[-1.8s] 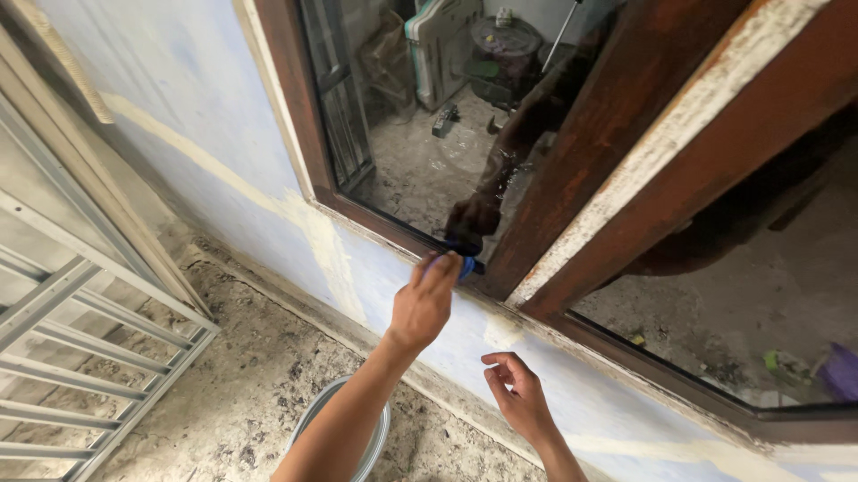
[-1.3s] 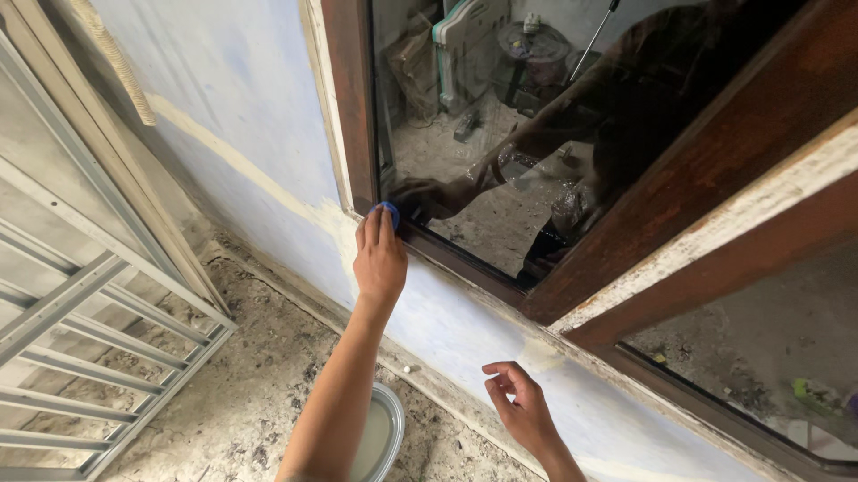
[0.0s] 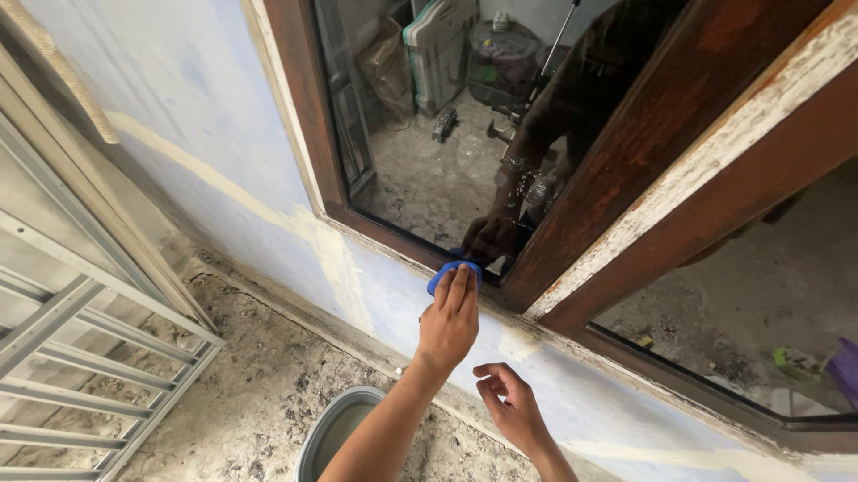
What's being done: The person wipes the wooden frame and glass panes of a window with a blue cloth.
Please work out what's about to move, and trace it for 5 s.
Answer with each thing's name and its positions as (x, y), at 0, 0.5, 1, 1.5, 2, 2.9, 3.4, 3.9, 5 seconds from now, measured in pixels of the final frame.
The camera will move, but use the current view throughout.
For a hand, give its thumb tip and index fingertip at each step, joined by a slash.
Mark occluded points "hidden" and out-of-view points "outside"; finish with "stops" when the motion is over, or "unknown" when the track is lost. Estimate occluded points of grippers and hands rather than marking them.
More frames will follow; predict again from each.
blue cleaning cloth: (453, 276) (475, 314) (476, 306) (521, 367) (486, 387) (322, 297) (317, 200) (384, 244) (523, 400)
left hand: (468, 298)/(468, 270) (465, 321)/(458, 287) (487, 320)/(475, 287) (517, 381)/(528, 350) (444, 372)/(437, 357) (314, 289)/(310, 288) (333, 210)/(320, 199) (396, 250)/(385, 237) (517, 382)/(522, 375)
right hand: (479, 385)/(476, 374) (506, 388)/(502, 378) (528, 381)/(525, 368) (542, 389)/(527, 365) (504, 395)/(523, 355) (362, 365)/(362, 333) (415, 356)/(415, 331) (412, 361)/(412, 338) (527, 403)/(538, 361)

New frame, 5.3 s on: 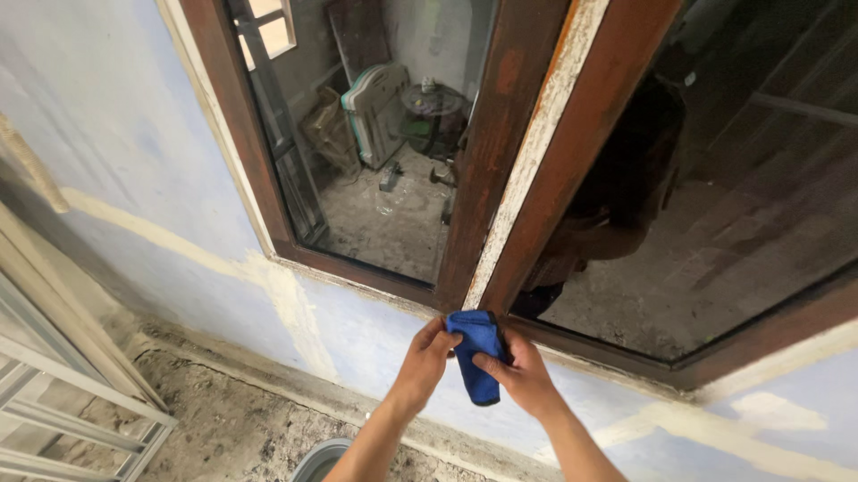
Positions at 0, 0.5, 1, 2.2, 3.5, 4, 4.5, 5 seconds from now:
blue cleaning cloth: (477, 353) (437, 318) (406, 373) (417, 230) (414, 143) (404, 259) (383, 261) (335, 196)
left hand: (460, 335)/(465, 328) (432, 342)/(422, 301) (396, 361)/(402, 347) (432, 246)/(406, 207) (444, 176)/(434, 137) (418, 280)/(422, 261) (376, 282)/(384, 265) (335, 220)/(340, 194)
right hand: (475, 361)/(478, 338) (452, 335)/(447, 316) (406, 385)/(414, 364) (464, 346)/(469, 320) (449, 300)/(458, 273) (443, 331)/(451, 306) (391, 303)/(392, 270) (357, 234)/(359, 202)

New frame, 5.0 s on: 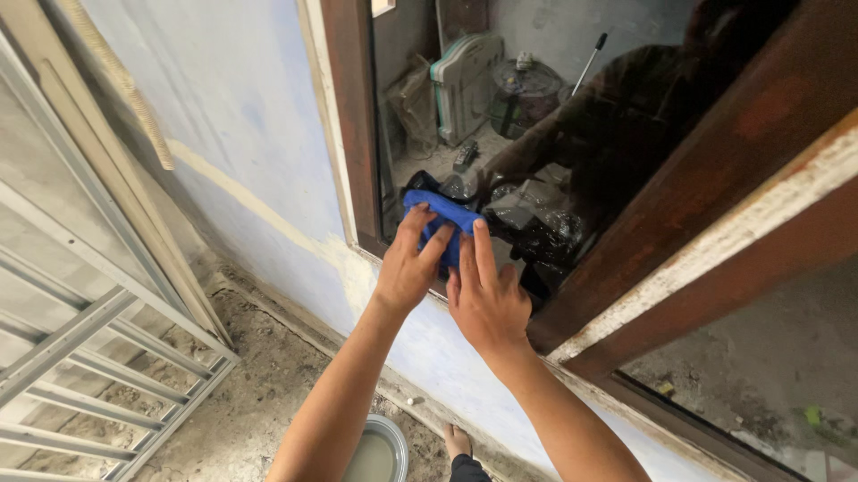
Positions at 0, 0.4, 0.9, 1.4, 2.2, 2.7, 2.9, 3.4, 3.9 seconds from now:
blue cleaning cloth: (441, 228) (407, 252) (411, 159) (421, 143) (455, 177) (553, 247) (631, 91) (677, 71) (726, 33)
left hand: (433, 250)/(447, 226) (406, 274)/(406, 250) (432, 177)/(416, 148) (464, 171)/(439, 144) (488, 195)/(469, 142) (557, 270)/(599, 236) (608, 171)/(669, 111) (628, 148)/(745, 82) (677, 112)/(808, 28)
right hand: (458, 277)/(469, 243) (420, 293)/(423, 268) (448, 230)/(458, 179) (466, 341)/(484, 302) (515, 352)/(531, 312) (540, 360)/(561, 324) (537, 361)/(557, 323) (586, 334)/(626, 292) (784, 138)/outside

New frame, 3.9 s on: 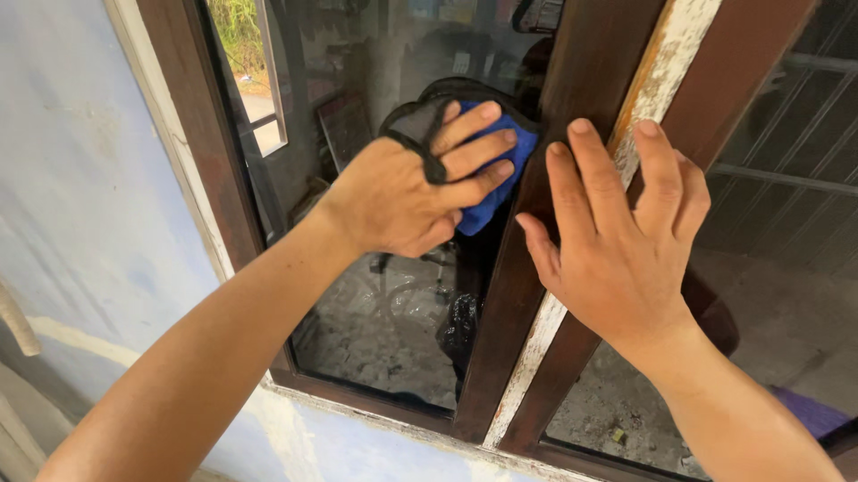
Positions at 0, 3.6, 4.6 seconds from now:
blue cleaning cloth: (475, 158) (289, 48) (335, 296)
left hand: (470, 206)/(512, 151) (313, 21)/(277, 5) (365, 303)/(316, 273)
right hand: (528, 213)/(566, 156) (541, 218)/(578, 156) (558, 222)/(589, 162)

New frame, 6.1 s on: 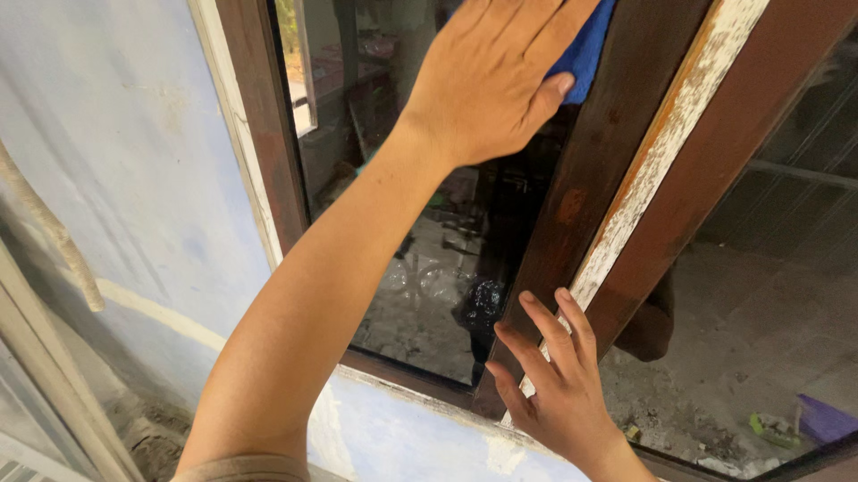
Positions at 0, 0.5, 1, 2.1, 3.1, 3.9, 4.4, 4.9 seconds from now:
blue cleaning cloth: (556, 40) (470, 310) (372, 303) (370, 324) (448, 186) outside outside outside
left hand: (559, 82)/outside (466, 331)/(489, 310) (397, 317)/(370, 286) (386, 322)/(346, 312) (472, 223)/(466, 166) (562, 20)/outside outside outside
right hand: (490, 371)/(500, 334) (473, 372)/(480, 337) (460, 401)/(463, 370) (436, 434)/(437, 407) (488, 405)/(490, 376) (621, 225)/(647, 172) (678, 5)/outside outside

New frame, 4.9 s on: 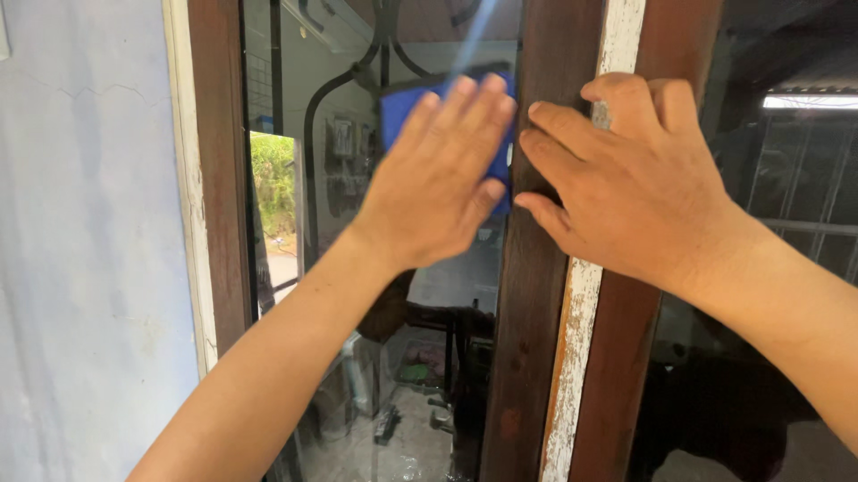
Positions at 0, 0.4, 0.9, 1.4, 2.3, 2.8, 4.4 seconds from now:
blue cleaning cloth: (448, 139) (480, 108) (451, 55) (484, 43) (333, 57) (312, 170) hidden
left hand: (496, 185)/(498, 100) (503, 143)/(510, 62) (508, 91)/(507, 5) (496, 82)/outside (379, 44)/outside (338, 142)/(274, 123) unknown
right hand: (529, 199)/(538, 129) (531, 185)/(548, 114) (529, 180)/(557, 123) (520, 166)/(548, 110) (523, 135)/(553, 93) (531, 132)/(564, 101) (600, 200)/(586, 171)

